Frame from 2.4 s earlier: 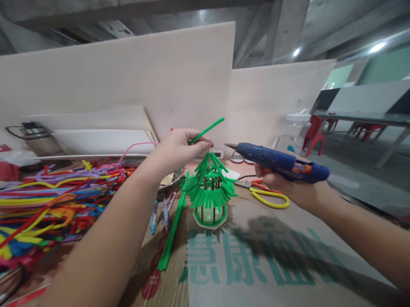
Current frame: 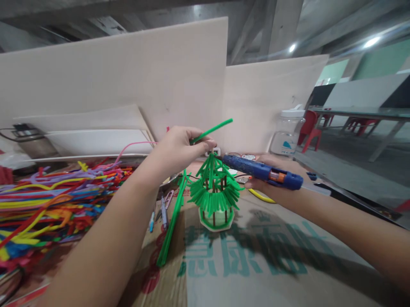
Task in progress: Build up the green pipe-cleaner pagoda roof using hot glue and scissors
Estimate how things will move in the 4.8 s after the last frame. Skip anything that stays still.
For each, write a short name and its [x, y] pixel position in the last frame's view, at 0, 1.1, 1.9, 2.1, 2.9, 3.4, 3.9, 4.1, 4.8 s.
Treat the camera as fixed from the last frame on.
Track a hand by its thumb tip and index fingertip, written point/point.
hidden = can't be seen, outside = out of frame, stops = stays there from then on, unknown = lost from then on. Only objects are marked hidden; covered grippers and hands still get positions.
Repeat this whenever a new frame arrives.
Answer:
blue hot glue gun: [259, 171] [260, 174] [266, 169] [261, 168] [255, 175] stops
green pipe-cleaner pagoda: [215, 192] [214, 193] [212, 188] [208, 185] stops
single green pipe cleaner: [211, 130] [210, 132] [204, 126] stops
left hand: [215, 145]/[213, 151] [217, 143]/[215, 151] [212, 140]/[208, 145] [208, 139]/[205, 145] stops
right hand: [242, 179]/[245, 173] [241, 182]/[246, 176] [245, 181]/[245, 174] [246, 180]/[242, 169] [240, 186]/[246, 180] [239, 190]/[247, 182] [240, 191]/[247, 183] [239, 189]/[245, 181] [239, 190]/[239, 179]

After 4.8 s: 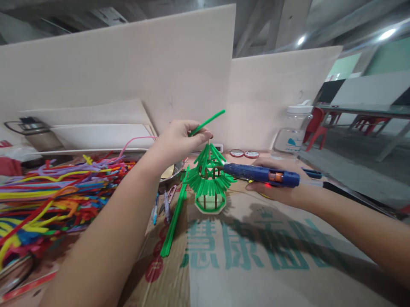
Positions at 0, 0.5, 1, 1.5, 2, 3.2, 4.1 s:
blue hot glue gun: [259, 174] [258, 174] [260, 171] [243, 147] [239, 157] hidden [242, 152]
green pipe-cleaner pagoda: [210, 181] [210, 180] [210, 179] [210, 178] [211, 181] [212, 183] [218, 192]
single green pipe cleaner: [207, 122] [207, 122] [206, 122] [205, 121] [205, 123] [254, 181] [249, 211]
left hand: [213, 135]/[209, 141] [212, 135]/[209, 141] [211, 135]/[208, 140] [210, 135]/[208, 140] [211, 134]/[209, 139] [197, 130]/[201, 126] [226, 144]/[222, 153]
right hand: [243, 186]/[242, 174] [243, 184]/[243, 174] [246, 181]/[243, 172] [239, 154]/[241, 153] [247, 170]/[246, 160] [234, 154]/[237, 167] [231, 172]/[249, 186]

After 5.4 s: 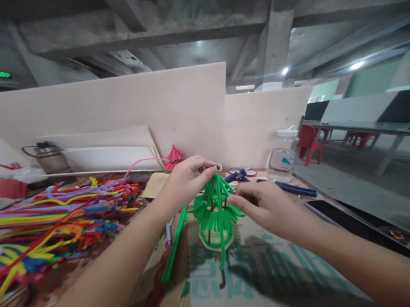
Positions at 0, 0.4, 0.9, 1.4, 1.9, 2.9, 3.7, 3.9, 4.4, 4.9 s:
left hand: [218, 170]/[219, 172] [219, 169]/[219, 173] [220, 170]/[220, 174] [221, 170]/[221, 176] [221, 171]/[221, 176] [219, 167]/[220, 164] [217, 182]/[212, 169] [216, 183]/[212, 171] [216, 167]/[215, 166] [216, 168]/[216, 166]
right hand: [227, 198]/[247, 213] [222, 221]/[230, 226] [221, 222]/[228, 224] [225, 216]/[225, 225] [219, 220]/[223, 229] [239, 207]/[245, 220] [256, 183]/[255, 191] [251, 186]/[252, 194] [245, 195]/[248, 201] [230, 195]/[228, 195]

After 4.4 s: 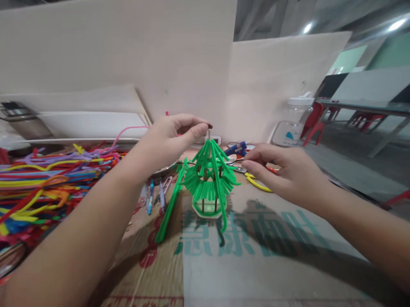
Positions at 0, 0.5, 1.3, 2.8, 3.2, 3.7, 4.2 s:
single green pipe cleaner: [219, 188] [219, 188] [218, 191] [218, 195] [221, 193] [222, 193] [225, 195]
left hand: [212, 129]/[211, 131] [212, 130]/[212, 131] [213, 133]/[214, 139] [219, 155]/[216, 155] [217, 153]/[212, 158] stops
right hand: [243, 163]/[246, 171] [227, 161]/[224, 162] [224, 159]/[211, 152] [216, 178]/[228, 190] [220, 177]/[233, 189] stops

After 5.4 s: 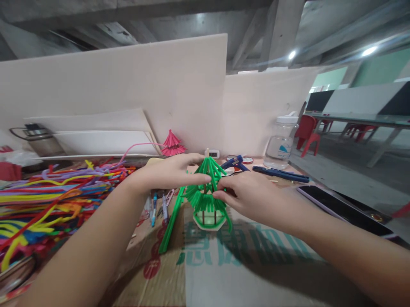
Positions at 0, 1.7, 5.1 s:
single green pipe cleaner: [221, 203] [215, 196] [215, 196]
left hand: [214, 178]/[214, 169] [213, 146]/[212, 144] [207, 148]/[206, 151]
right hand: [216, 192]/[227, 200] [251, 186]/[246, 176] unknown

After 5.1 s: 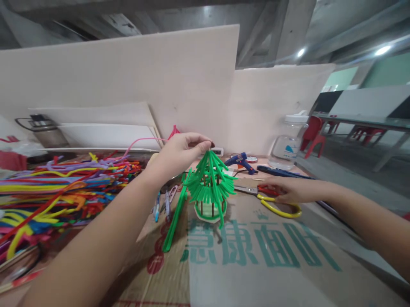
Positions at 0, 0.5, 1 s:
yellow and red handled scissors: hidden [265, 196] [273, 189]
left hand: [215, 143]/[213, 147] [215, 155]/[215, 136] [211, 168]/[218, 172]

